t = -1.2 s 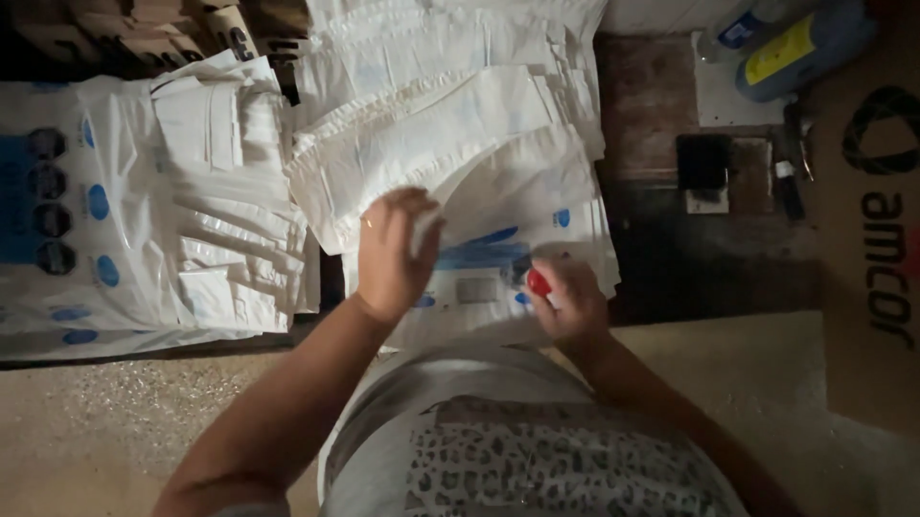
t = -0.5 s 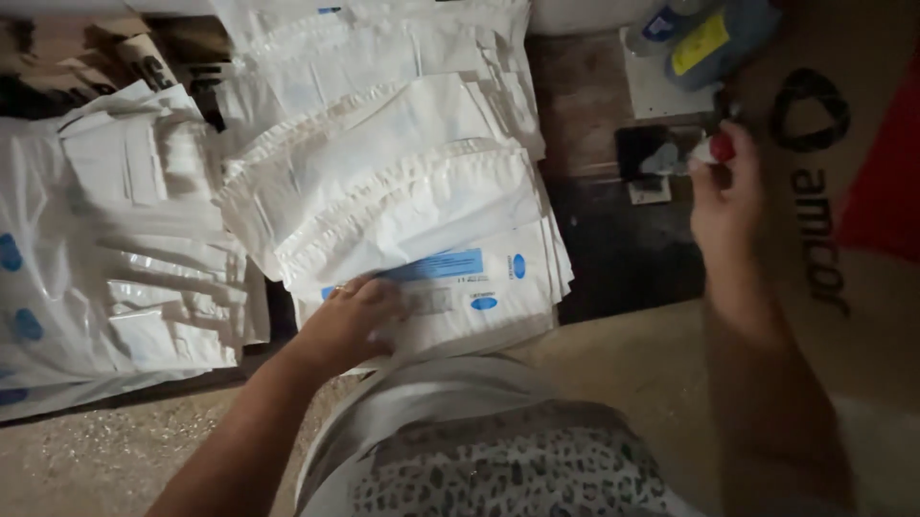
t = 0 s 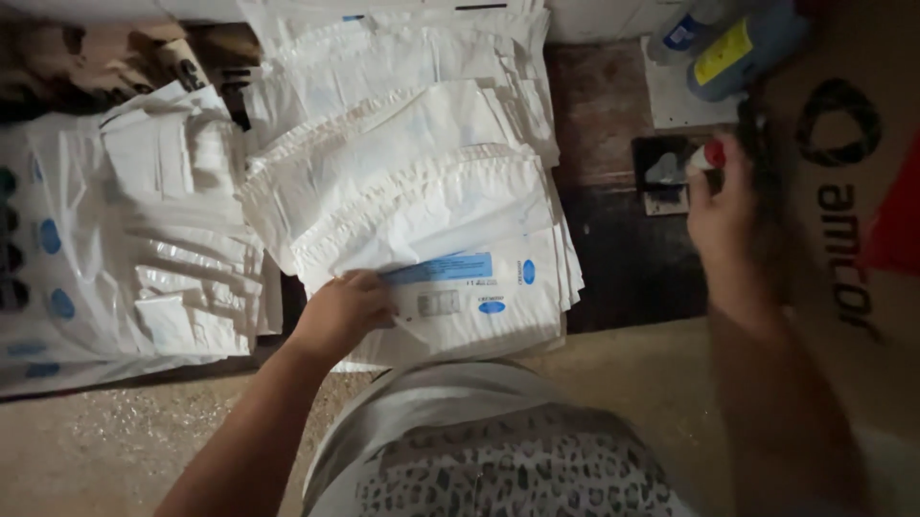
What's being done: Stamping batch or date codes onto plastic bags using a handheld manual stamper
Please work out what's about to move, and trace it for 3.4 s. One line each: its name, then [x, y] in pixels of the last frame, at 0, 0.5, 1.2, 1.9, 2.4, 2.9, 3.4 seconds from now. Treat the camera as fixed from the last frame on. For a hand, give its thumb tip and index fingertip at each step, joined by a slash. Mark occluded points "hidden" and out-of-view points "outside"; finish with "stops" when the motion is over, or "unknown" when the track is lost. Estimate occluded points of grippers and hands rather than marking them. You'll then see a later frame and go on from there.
red-handled manual stamper: [686, 162] [530, 279] [569, 266] [532, 263] [506, 304] [558, 237] [696, 161]
white plastic bag with blue print: [448, 287] [422, 188] [410, 194] hidden hidden hidden hidden
white plastic bag with blue print: hidden [435, 293] [436, 283] [411, 204] hidden hidden hidden
white plastic bag with blue print: hidden hidden hidden [445, 298] [434, 212] [414, 208] [414, 208]
white plastic bag with blue print: hidden hidden hidden hidden [433, 304] [447, 301] [443, 280]
left hand: [387, 319]/[391, 311] [360, 228]/[346, 225] [398, 305]/[402, 302] [403, 351]/[404, 331] [369, 246]/[362, 240] [397, 359]/[397, 332] [382, 302]/[376, 303]
right hand: [701, 168]/[720, 132] [546, 286]/[561, 243] [583, 276]/[608, 237] [545, 270]/[565, 230] [513, 318]/[528, 282] [571, 242]/[592, 204] [710, 168]/[733, 131]

